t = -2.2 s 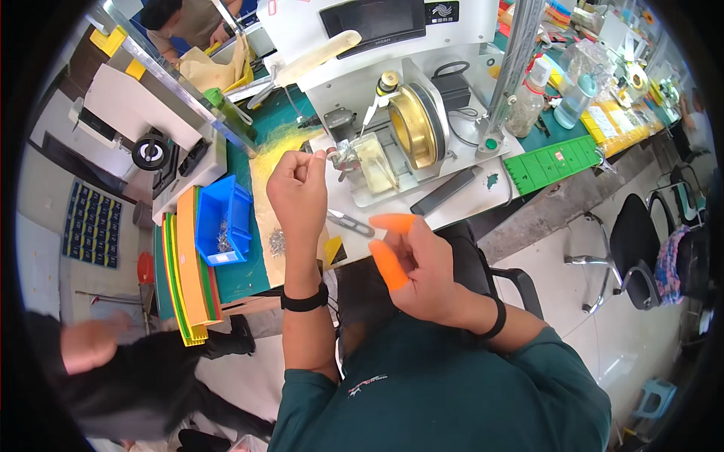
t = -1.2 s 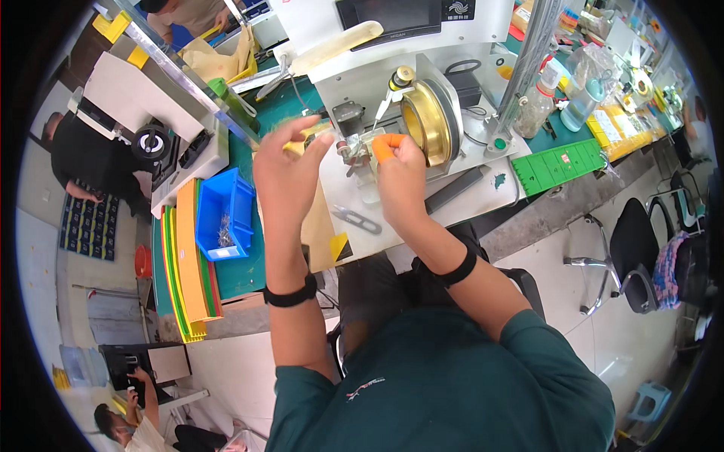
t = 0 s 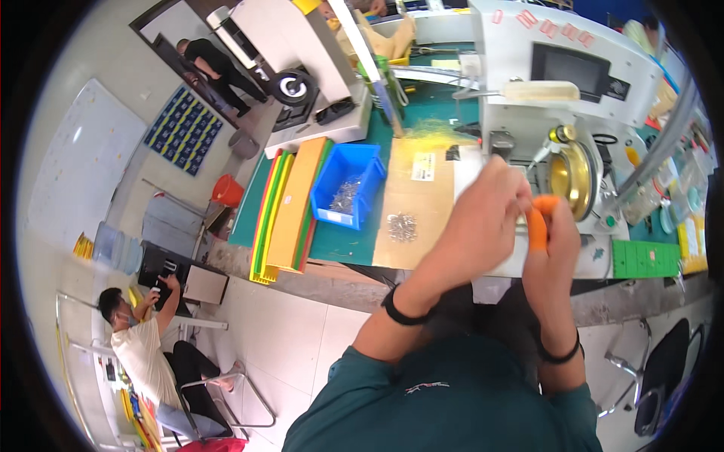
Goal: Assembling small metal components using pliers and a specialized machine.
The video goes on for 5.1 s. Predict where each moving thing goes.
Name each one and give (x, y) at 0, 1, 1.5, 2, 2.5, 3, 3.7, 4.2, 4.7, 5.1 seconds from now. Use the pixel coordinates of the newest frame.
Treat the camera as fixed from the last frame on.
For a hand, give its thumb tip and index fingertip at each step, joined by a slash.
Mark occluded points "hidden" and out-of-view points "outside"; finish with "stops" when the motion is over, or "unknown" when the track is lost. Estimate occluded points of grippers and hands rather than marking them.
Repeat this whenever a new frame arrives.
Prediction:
thin pale thread bundle: (525, 208) (508, 190) (497, 162) (516, 173) hidden hidden hidden hidden hidden hidden
left hand: (520, 199)/(520, 197) (496, 233)/(503, 224) (496, 155)/(498, 145) (520, 171)/(520, 170) (521, 179)/(522, 173) (511, 183)/(507, 181) (521, 192)/(518, 191) stops
right hand: (533, 209)/(533, 207) (513, 181)/(510, 179) (500, 165)/(497, 162) (516, 165)/(507, 164) (530, 206)/(528, 195) (546, 236)/(554, 224) (522, 228)/(531, 214) (522, 227)/(528, 218) stops

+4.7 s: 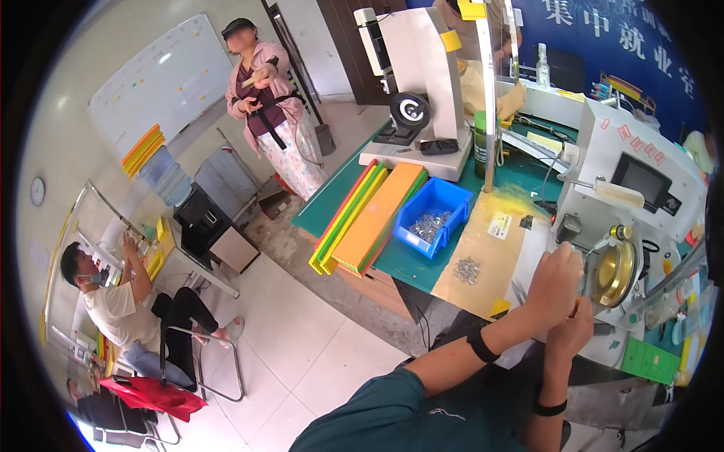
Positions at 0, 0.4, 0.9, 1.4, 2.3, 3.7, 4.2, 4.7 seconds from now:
left hand: (576, 273)/(575, 271) (578, 274)/(577, 271) (579, 274)/(577, 270) (582, 279)/(579, 274) (573, 275)/(572, 273) (572, 270)/(567, 270) (566, 247)/(561, 248) (548, 245)/(545, 242)
right hand: (562, 302)/(570, 304) (564, 300)/(571, 304) (565, 300)/(574, 304) (570, 302)/(577, 306) (577, 308)/(586, 311) (534, 331)/(547, 323) (521, 337)/(530, 331) (518, 331)/(527, 326)

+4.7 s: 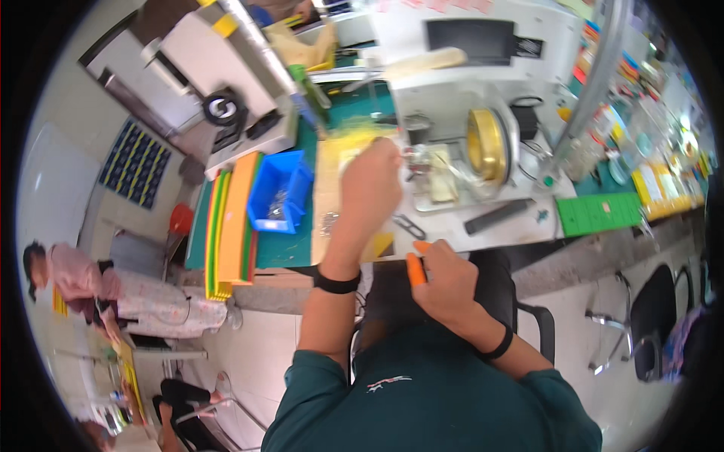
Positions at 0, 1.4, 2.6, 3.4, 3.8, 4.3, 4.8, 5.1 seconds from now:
left hand: (400, 160)/(396, 160) (431, 154)/(425, 144) (443, 151)/(429, 141) (440, 149)/(430, 141) (441, 148)/(429, 141) (443, 147)/(430, 138) stops
right hand: (416, 258)/(422, 249) (420, 211)/(428, 202) (420, 207)/(432, 199) (421, 206)/(432, 192) stops

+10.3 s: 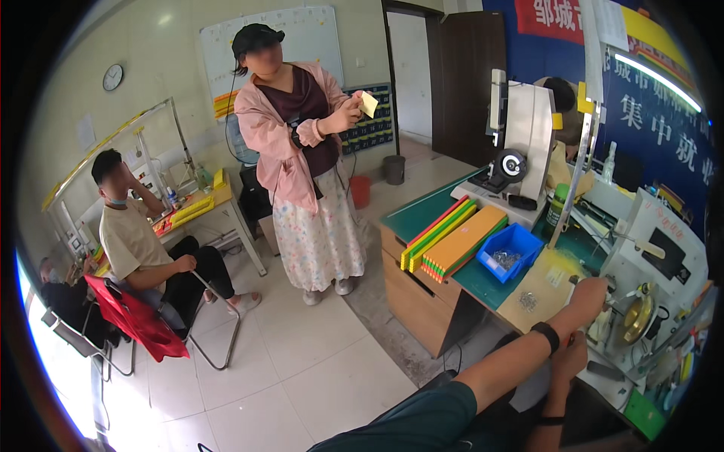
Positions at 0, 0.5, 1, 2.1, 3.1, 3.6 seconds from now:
right hand: (567, 337)/(572, 336) (568, 335)/(573, 335) (569, 334)/(573, 335) (568, 337)/(573, 334) (574, 348)/(582, 341) (660, 366)/(650, 316)

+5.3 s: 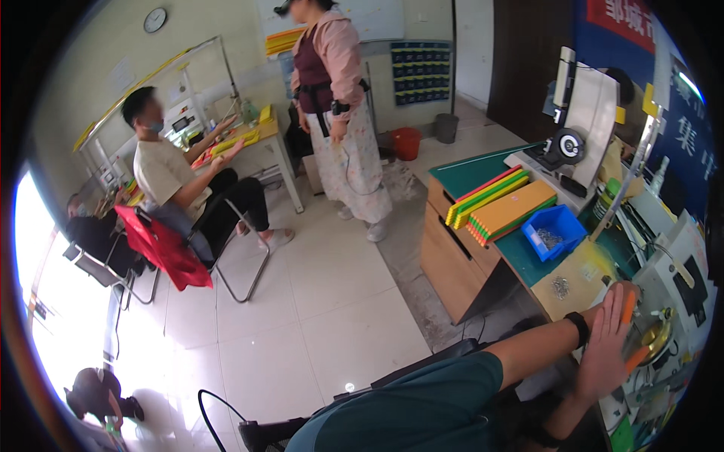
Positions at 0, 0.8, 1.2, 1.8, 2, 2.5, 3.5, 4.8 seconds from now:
left hand: (611, 330)/(604, 315) (629, 348)/(613, 316) (648, 348)/(625, 292) (639, 331)/(621, 290) (641, 332)/(625, 292) (630, 315)/(629, 301) (622, 320)/(623, 315) (620, 323)/(624, 316)

